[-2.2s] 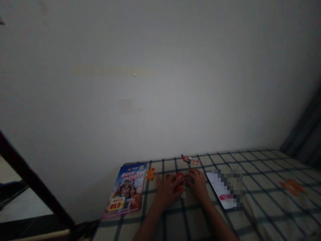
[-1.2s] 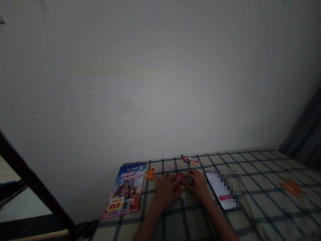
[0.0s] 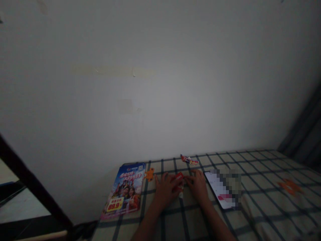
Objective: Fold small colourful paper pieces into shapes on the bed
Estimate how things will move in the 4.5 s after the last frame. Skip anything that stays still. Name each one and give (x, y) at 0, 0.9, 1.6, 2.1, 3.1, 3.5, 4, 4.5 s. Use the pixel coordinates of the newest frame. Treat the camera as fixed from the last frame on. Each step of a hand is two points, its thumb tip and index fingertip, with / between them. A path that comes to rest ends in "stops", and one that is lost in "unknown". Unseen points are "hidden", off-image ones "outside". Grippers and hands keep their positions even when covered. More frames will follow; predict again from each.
red and blue folded paper: (180, 183) (179, 183) (180, 183) (180, 182) (177, 175) (179, 174) (181, 180) (180, 182)
left hand: (181, 191)/(183, 179) (181, 191)/(183, 180) (180, 192)/(183, 181) (180, 192)/(183, 180) (174, 184)/(176, 175) (176, 186)/(178, 180) (177, 186)/(177, 180) (174, 183)/(173, 178)
right hand: (187, 179)/(185, 176) (185, 182)/(186, 179) (187, 182)/(186, 179) (188, 182)/(185, 181) (186, 181)/(187, 179) (186, 181)/(186, 183) (189, 182)/(183, 175) (189, 182)/(185, 178)

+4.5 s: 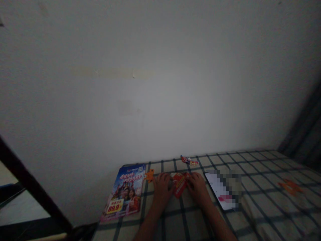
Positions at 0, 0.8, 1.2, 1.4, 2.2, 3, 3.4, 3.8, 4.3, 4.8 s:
left hand: (174, 184)/(173, 179) (177, 190)/(174, 179) (175, 188)/(174, 178) (175, 186)/(174, 179) (173, 183)/(173, 181) (175, 185)/(181, 179) (179, 187)/(181, 182) stops

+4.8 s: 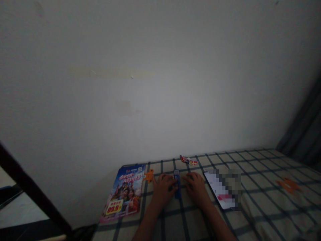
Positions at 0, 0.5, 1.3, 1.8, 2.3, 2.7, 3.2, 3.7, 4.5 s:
right hand: (189, 184)/(182, 178) (187, 185)/(180, 180) (186, 185)/(179, 179) (189, 183)/(183, 179) (182, 178)/(179, 176) (180, 178)/(179, 176) (180, 179)/(179, 176) (181, 182)/(179, 177) (181, 189)/(179, 178)

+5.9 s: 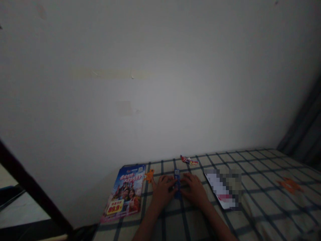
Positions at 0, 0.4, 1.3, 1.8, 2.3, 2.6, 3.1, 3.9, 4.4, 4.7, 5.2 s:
right hand: (182, 191)/(180, 181) (182, 199)/(180, 181) (186, 186)/(182, 183) (187, 180)/(183, 177) (186, 181)/(183, 177) (186, 178)/(183, 174) (188, 177)/(185, 171) (186, 175)/(184, 172) (185, 180)/(182, 175) (184, 184)/(182, 175) (185, 195)/(182, 182)

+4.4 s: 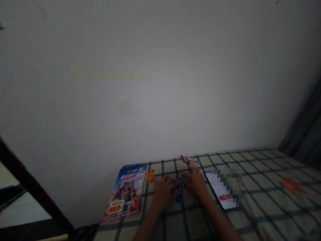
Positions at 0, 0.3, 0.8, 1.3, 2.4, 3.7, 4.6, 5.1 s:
right hand: (185, 180)/(182, 175) (185, 184)/(182, 175) (186, 196)/(183, 182) (186, 203)/(183, 186) (185, 182)/(184, 181) (184, 177)/(183, 174) (186, 192)/(183, 181) (185, 200)/(183, 182)

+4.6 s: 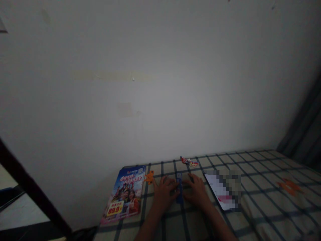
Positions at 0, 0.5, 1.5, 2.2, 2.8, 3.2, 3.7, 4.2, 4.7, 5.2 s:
red and blue folded paper: (179, 188) (179, 188) (179, 185) (184, 177) (181, 176) (179, 176) (181, 176) (179, 177) (181, 181) (181, 182)
left hand: (179, 192)/(180, 184) (179, 192)/(180, 185) (176, 190)/(175, 178) (178, 188)/(179, 181) (180, 188)/(180, 179) (180, 188)/(180, 180) (179, 187)/(179, 179) (180, 189)/(177, 175) stops
right hand: (185, 194)/(183, 182) (185, 202)/(183, 183) (184, 182)/(183, 178) (184, 179)/(184, 178) (183, 181)/(181, 179) (182, 181)/(181, 179) (183, 181)/(182, 179) (182, 182)/(181, 180) (184, 180)/(183, 179) (184, 180)/(183, 177)

